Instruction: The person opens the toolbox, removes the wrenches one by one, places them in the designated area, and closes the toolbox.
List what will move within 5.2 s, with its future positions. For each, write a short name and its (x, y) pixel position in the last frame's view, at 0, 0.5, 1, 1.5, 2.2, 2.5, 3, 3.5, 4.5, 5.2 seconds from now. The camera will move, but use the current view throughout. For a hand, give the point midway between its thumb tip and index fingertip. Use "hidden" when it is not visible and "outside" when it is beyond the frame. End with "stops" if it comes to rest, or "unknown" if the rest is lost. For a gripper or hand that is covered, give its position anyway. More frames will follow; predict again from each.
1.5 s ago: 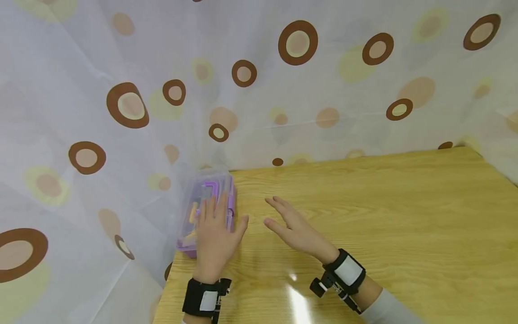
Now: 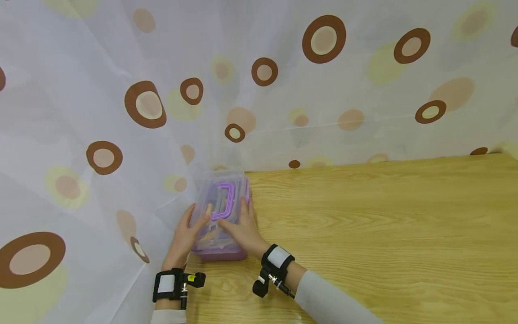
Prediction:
purple toolbox with clear lid: (222, 216) (223, 215) (226, 215) (232, 216) (242, 218) (247, 218) (255, 218) (265, 219) (284, 220) (300, 219)
right hand: (240, 205) (242, 203) (245, 204) (251, 204) unknown

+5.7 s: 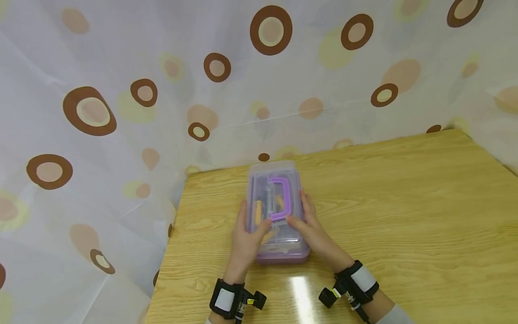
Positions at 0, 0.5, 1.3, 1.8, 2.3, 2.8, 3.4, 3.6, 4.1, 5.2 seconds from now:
purple toolbox with clear lid: (277, 212) (289, 212) (298, 212) (300, 212) (301, 210) stops
left hand: (263, 206) (275, 206) (284, 205) (289, 205) (315, 211) (323, 222) stops
right hand: (300, 200) (313, 199) (323, 199) (325, 198) (330, 196) (327, 199) (329, 199) (329, 200) (331, 198) (335, 190)

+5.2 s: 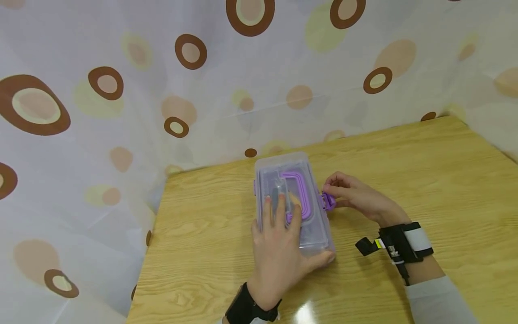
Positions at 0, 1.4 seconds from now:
right hand: (328, 186) (327, 175)

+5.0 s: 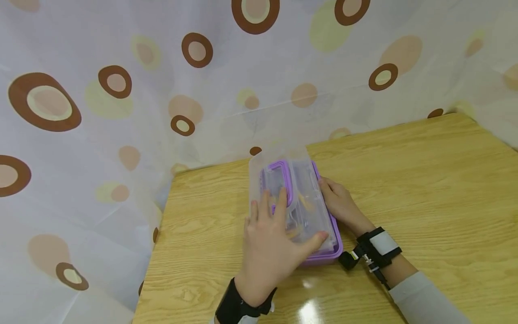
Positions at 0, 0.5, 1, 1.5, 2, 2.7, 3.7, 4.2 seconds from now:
left hand: (310, 208) (306, 206) (302, 204) (291, 199) (290, 197) (288, 197) (283, 199) (276, 195)

